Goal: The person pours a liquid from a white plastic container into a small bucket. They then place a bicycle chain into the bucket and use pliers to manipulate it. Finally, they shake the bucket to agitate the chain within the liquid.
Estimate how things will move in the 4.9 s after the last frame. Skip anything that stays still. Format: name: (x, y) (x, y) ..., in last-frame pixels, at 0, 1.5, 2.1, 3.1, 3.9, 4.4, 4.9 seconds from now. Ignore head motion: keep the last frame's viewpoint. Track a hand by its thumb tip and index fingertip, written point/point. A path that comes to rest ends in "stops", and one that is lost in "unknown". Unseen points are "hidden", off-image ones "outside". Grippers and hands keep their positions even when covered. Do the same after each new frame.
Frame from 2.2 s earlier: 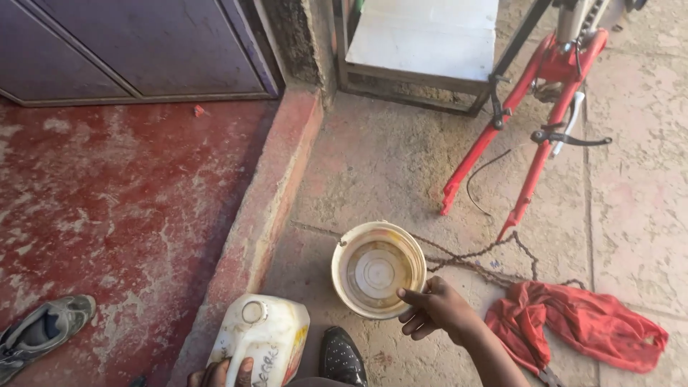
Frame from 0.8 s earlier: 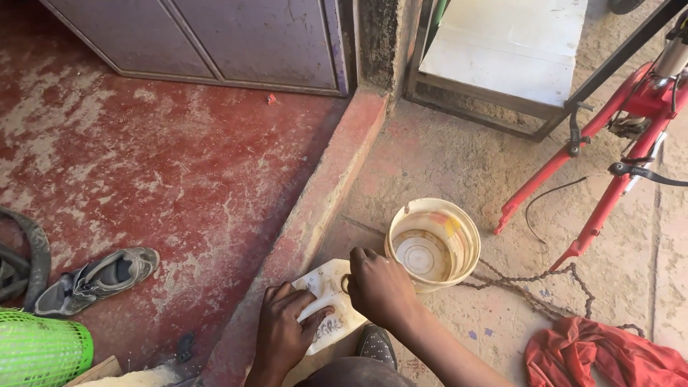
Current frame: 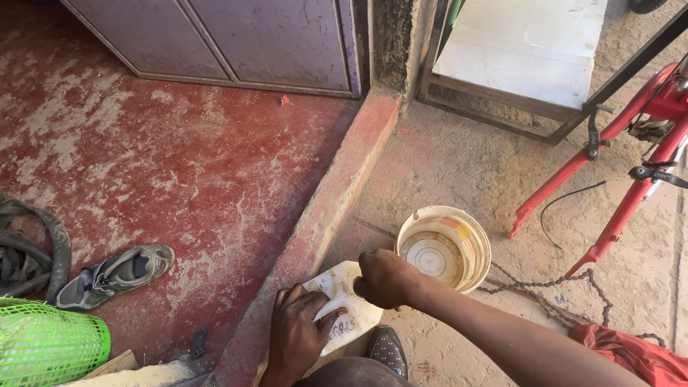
right hand: (368, 282)/(378, 295) (358, 287)/(367, 279) (364, 291)/(374, 285) (364, 287)/(387, 295) (369, 280)/(376, 287) (360, 285)/(365, 281) (405, 265)/(426, 272)

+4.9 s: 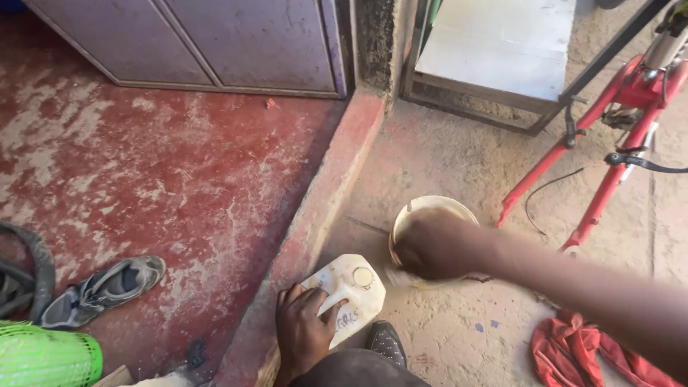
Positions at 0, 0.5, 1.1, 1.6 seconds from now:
small cream plastic bucket: (434, 231) (434, 231) (425, 235) (431, 211)
white plastic jug: (342, 300) (347, 296) (346, 298) (372, 284)
left hand: (343, 300)/(327, 307) (350, 300)/(330, 302) (347, 300)/(333, 288) (378, 272)/(365, 260)
right hand: (402, 256)/(423, 261) (455, 314)/(455, 323) (441, 259)/(453, 250) (426, 247)/(445, 241)

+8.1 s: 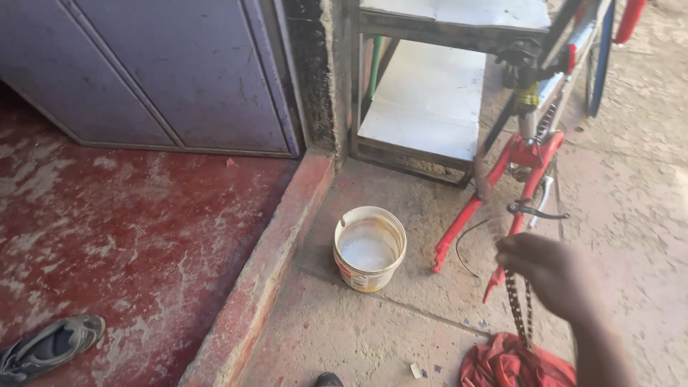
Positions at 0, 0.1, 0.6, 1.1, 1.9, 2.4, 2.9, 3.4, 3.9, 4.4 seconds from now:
small cream plastic bucket: (370, 248) (370, 248) (379, 254) (387, 289) (398, 292) (403, 282) (387, 285) (387, 296) stops
small white jug cap: (416, 371) (416, 371) (416, 371) (416, 371) (416, 371) (416, 371) (416, 371) (416, 371) (384, 367) (343, 363)
rusty bicycle chain: (512, 269) (517, 257) (412, 210) (398, 265) (405, 287) (401, 309) (388, 292) (379, 300) stops
left hand: (237, 364)/(220, 340) (274, 329)/(252, 310) (361, 275)/(349, 272) (372, 314)/(360, 303) (381, 307)/(369, 295) (392, 296)/(374, 286) (367, 307)/(354, 294) (354, 295)/(352, 282) unknown
right hand: (498, 255)/(499, 242) (514, 237)/(516, 222) (401, 215)/(405, 216) (401, 282)/(396, 271) (404, 272)/(417, 268) (403, 298)/(404, 297) (419, 295)/(430, 278) (449, 336)/(453, 328) (437, 377)/(423, 367) (339, 362)/(346, 376)

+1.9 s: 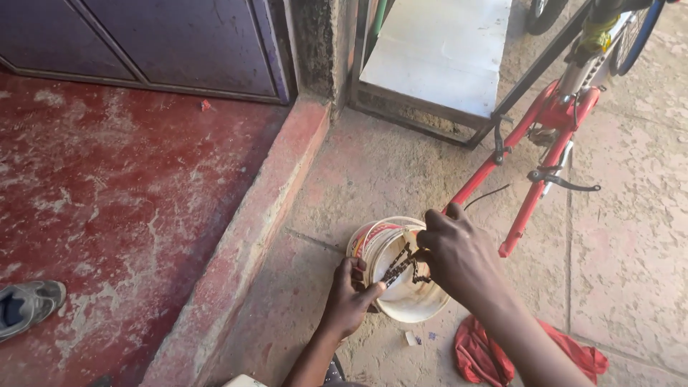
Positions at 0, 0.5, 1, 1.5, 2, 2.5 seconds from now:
small cream plastic bucket: (399, 270) (405, 260) (386, 262) (385, 272) stops
white plastic jug: (245, 382) (245, 382) (245, 382) (245, 382) (245, 382) outside
small white jug cap: (411, 338) (411, 338) (411, 338) (411, 338) (380, 343) (336, 350)
rusty bicycle chain: (406, 264) (398, 284) (386, 268) (375, 275) stops
left hand: (380, 288)/(366, 273) (394, 277)/(372, 263) (364, 288)/(350, 273) (349, 273)/(346, 257) unknown
right hand: (411, 252)/(426, 249) (404, 277)/(405, 276) (428, 281)/(439, 259) (451, 318)/(455, 308) (430, 352)/(416, 340) (332, 352)/(339, 365)

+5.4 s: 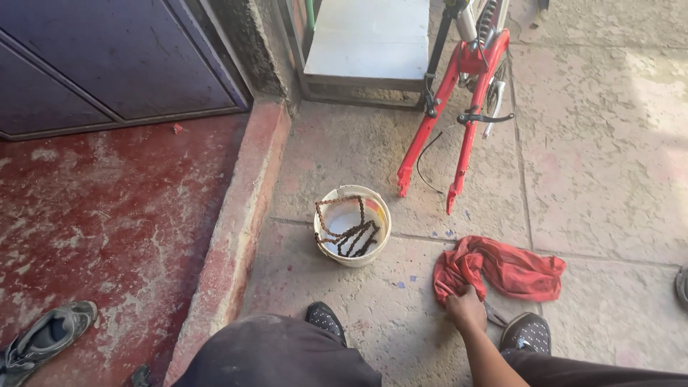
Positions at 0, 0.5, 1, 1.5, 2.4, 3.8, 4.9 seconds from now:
red-handled pliers: (495, 316) (502, 320) (507, 295) (514, 266) (454, 198) (362, 235) (375, 227)
red cloth: (499, 271) (490, 269) (488, 278) (471, 268) (430, 219) stops
right hand: (456, 300)/(458, 291) (451, 293)/(456, 304) (475, 308)/(484, 311) (522, 253)/(525, 250) (456, 206)/(444, 211) (361, 253)/(367, 246) (376, 241)/(380, 235)

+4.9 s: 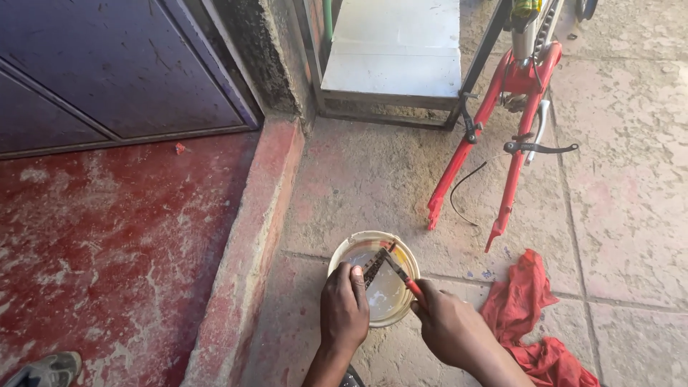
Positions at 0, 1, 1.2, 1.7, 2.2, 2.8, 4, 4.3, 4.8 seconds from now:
rusty bicycle chain: (374, 267) (374, 278) (373, 273) (384, 273) (386, 276) (372, 286) (378, 288) (375, 287) (370, 286)
red-handled pliers: (409, 281) (389, 300) (392, 302) (392, 306) (391, 309) (406, 298) (386, 311) (384, 308) (409, 318)
left hand: (357, 271)/(360, 285) (360, 259)/(368, 278) (361, 256)/(372, 275) (369, 262)/(376, 273) (372, 261)/(367, 276) (344, 261)/(355, 279) (347, 255)/(351, 286) (343, 251)/(353, 279) (332, 253)/(342, 280)
right hand: (416, 306)/(418, 296) (393, 315)/(382, 328) (400, 324)/(384, 324) (384, 328)/(381, 337) (399, 343)/(396, 348) (403, 312)/(405, 326) (402, 334)/(407, 340) (392, 334)/(402, 336) (419, 337)/(406, 336)

